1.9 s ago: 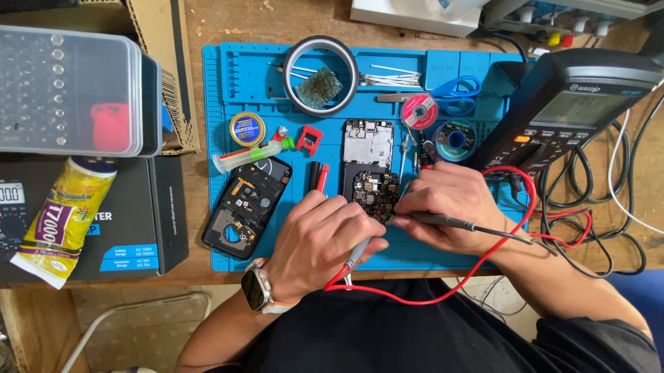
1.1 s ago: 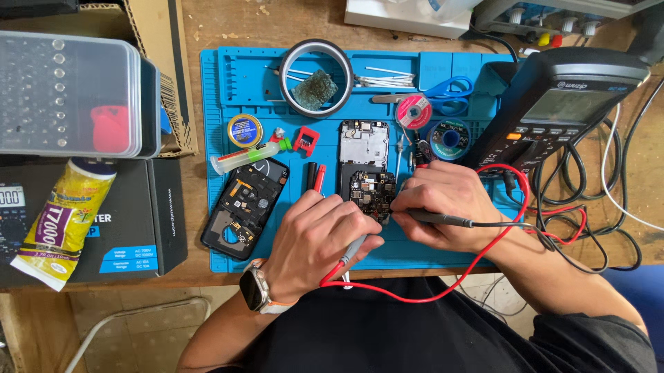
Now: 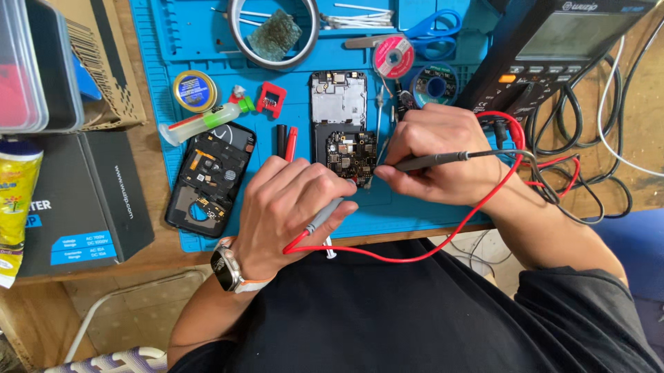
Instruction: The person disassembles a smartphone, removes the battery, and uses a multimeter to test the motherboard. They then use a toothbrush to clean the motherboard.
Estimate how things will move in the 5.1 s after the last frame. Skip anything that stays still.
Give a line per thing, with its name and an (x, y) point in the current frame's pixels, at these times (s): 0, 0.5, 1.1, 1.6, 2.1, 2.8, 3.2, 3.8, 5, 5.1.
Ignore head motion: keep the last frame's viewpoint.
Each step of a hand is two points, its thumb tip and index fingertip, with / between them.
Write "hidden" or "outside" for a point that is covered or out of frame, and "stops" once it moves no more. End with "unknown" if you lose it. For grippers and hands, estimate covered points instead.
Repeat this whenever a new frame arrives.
multimeter probe with red tip and lead: (326, 212) (327, 212) (291, 209) (293, 205) (310, 191) (298, 179) (304, 190) (325, 209) (335, 211) (334, 211)
multimeter probe with black tip and lead: (423, 162) (422, 162) (466, 182) (478, 177) (462, 193) (461, 189) (467, 195) (450, 195) (437, 194) (438, 194)
left hand: (357, 206)/(352, 191) (357, 204)/(353, 191) (316, 201)/(317, 179) (325, 192)/(316, 180) (339, 182)/(337, 166) (322, 168)/(316, 154) (331, 175)/(324, 165) (356, 203)/(349, 188) (366, 205)/(359, 190) (365, 203)/(358, 190)
right hand: (376, 166)/(392, 164) (377, 168)/(392, 164) (406, 174)/(415, 159) (454, 171)/(457, 158) (442, 181)/(440, 184) (441, 189)/(440, 179) (455, 206)/(436, 188) (435, 193)/(431, 187) (424, 202)/(419, 189) (427, 203)/(421, 188)

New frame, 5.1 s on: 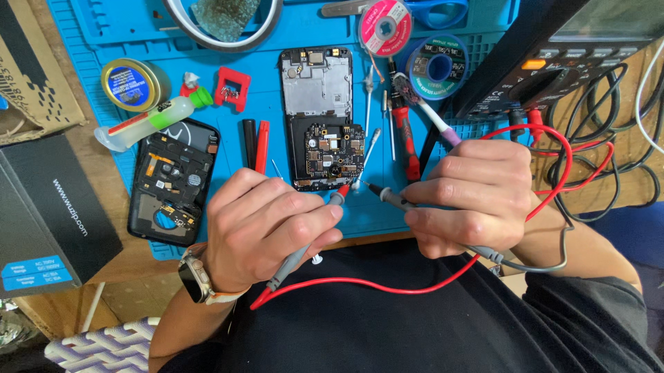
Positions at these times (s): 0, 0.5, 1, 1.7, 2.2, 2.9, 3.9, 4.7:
multimeter probe with red tip and lead: (307, 240) (307, 235) (306, 235) (308, 235) (309, 234) (287, 247) (305, 238) (308, 237)
multimeter probe with black tip and lead: (434, 223) (429, 217) (427, 216) (427, 216) (426, 216) (461, 217) (430, 216) (427, 213)
left hand: (344, 230)/(337, 212) (340, 224)/(334, 207) (340, 226)/(336, 206) (340, 226)/(337, 209) (345, 225)/(338, 206) (318, 237)/(321, 210) (338, 229)/(333, 213) (341, 228)/(336, 212)
right hand: (420, 234)/(413, 213) (414, 233)/(405, 208) (415, 229)/(405, 209) (416, 234)/(402, 208) (415, 229)/(403, 207) (452, 231)/(440, 206) (412, 213)/(405, 206) (411, 212)/(403, 203)

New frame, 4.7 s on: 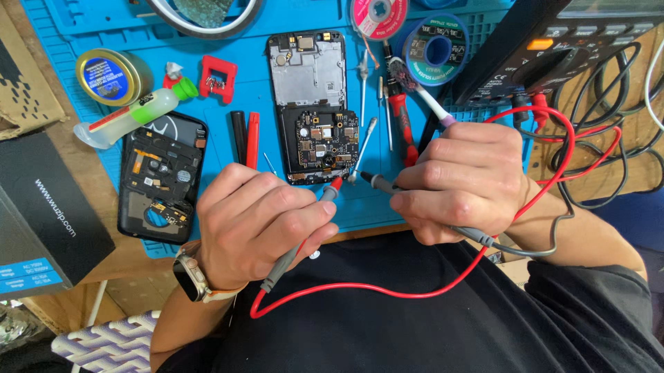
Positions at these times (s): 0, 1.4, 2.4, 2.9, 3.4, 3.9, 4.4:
multimeter probe with red tip and lead: (301, 234) (304, 239) (331, 276) (376, 274) (393, 247) (412, 269) (409, 270)
multimeter probe with black tip and lead: (425, 207) (431, 220) (398, 228) (420, 223) (429, 213) (437, 228) (437, 224)
phone motherboard: (327, 140) (327, 140) (327, 140) (327, 140) (327, 140) (329, 149) (338, 164)
left hand: (335, 224)/(329, 207) (341, 227)/(330, 212) (360, 253)/(352, 243) (389, 259)/(368, 265) (340, 187)/(330, 105) (350, 182)/(345, 121) (374, 194)/(380, 121)
right hand: (408, 206)/(400, 196) (403, 216)/(397, 207) (394, 265)/(364, 251) (412, 253)/(382, 233) (404, 224)/(403, 215) (405, 231)/(425, 230) (406, 238)/(414, 224)

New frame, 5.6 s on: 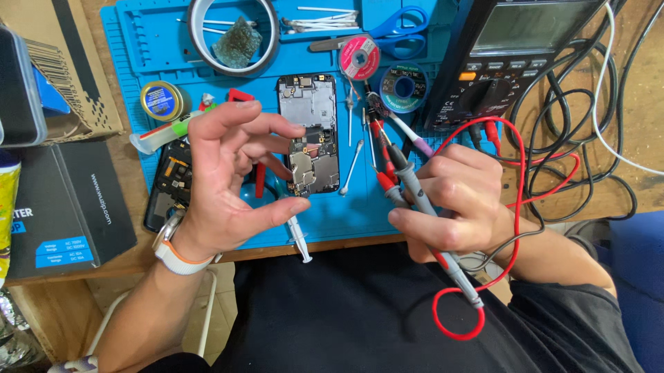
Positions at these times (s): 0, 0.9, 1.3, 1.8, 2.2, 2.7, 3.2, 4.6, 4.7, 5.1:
multimeter probe with red tip and lead: (423, 238) (426, 234) (428, 232) (392, 229) (378, 233) (379, 238) (291, 215) (253, 182) stops
multimeter probe with black tip and lead: (427, 212) (432, 207) (429, 204) (407, 200) (402, 196) (399, 195) (405, 183) (365, 170) stops
left hand: (306, 206)/(253, 118) (319, 194)/(285, 126) (330, 192)/(312, 139) (338, 198)/(327, 159) (380, 221)/(387, 229) (377, 218)/(393, 233) (316, 216)/(291, 204) (270, 174)/(255, 180) (272, 176)/(257, 179) (275, 173)/(258, 174)
right hand: (413, 251)/(396, 214) (416, 237)/(402, 215) (407, 226)/(394, 210) (367, 207)/(388, 207) (368, 212)/(382, 201) (381, 199)/(389, 203) (397, 236)/(382, 194) (355, 179)/(360, 168) stops

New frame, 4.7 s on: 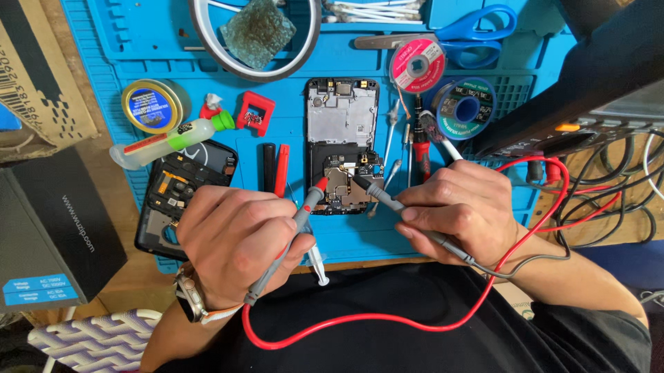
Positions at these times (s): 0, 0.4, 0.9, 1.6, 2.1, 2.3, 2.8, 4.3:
multimeter probe with red tip and lead: (285, 241) (287, 239) (284, 240) (283, 237) (285, 238) (286, 238) (286, 239) (291, 263)
multimeter probe with black tip and lead: (413, 220) (413, 220) (412, 219) (411, 220) (412, 221) (412, 221) (412, 221) (416, 239)
left hand: (310, 238)/(287, 230) (311, 230)/(288, 226) (308, 222)/(284, 232) (297, 210)/(280, 231) (297, 211)/(281, 234) (296, 210)/(280, 235) (307, 216)/(281, 235) (313, 246)/(297, 247)
right hand: (402, 228)/(405, 216) (401, 227)/(405, 215) (400, 226)/(406, 216) (398, 225)/(406, 215) (399, 227)/(406, 215) (399, 227)/(407, 216) (400, 225)/(405, 217) (402, 262)/(401, 236)

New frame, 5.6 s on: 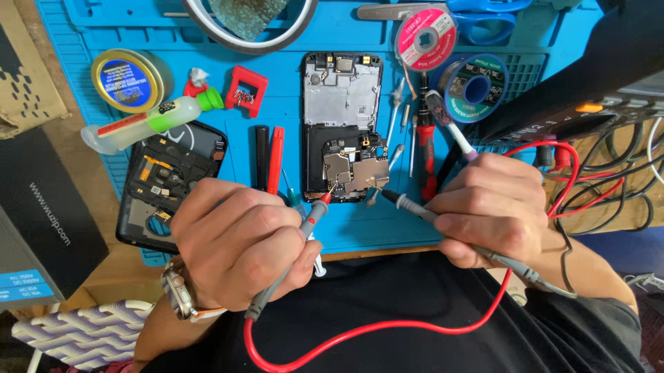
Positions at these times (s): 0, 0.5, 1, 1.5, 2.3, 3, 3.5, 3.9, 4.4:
multimeter probe with red tip and lead: (289, 255) (292, 253) (292, 251) (293, 251) (293, 251) (340, 239) stops
multimeter probe with black tip and lead: (461, 234) (484, 238) (483, 234) (482, 231) (478, 215) (489, 232) (482, 222) stops
left hand: (313, 232)/(293, 237) (314, 232)/(294, 237) (315, 234)/(295, 237) (315, 232)/(296, 237) (315, 233)/(296, 236) (362, 235)/(347, 228) stops
right hand: (449, 250)/(440, 221) (487, 251)/(474, 224) (484, 247)/(474, 220) (480, 241)/(472, 217) (475, 226)/(471, 203) (494, 253)/(463, 208) (485, 241)/(449, 204) (478, 235)/(457, 197) (478, 234)/(459, 197)

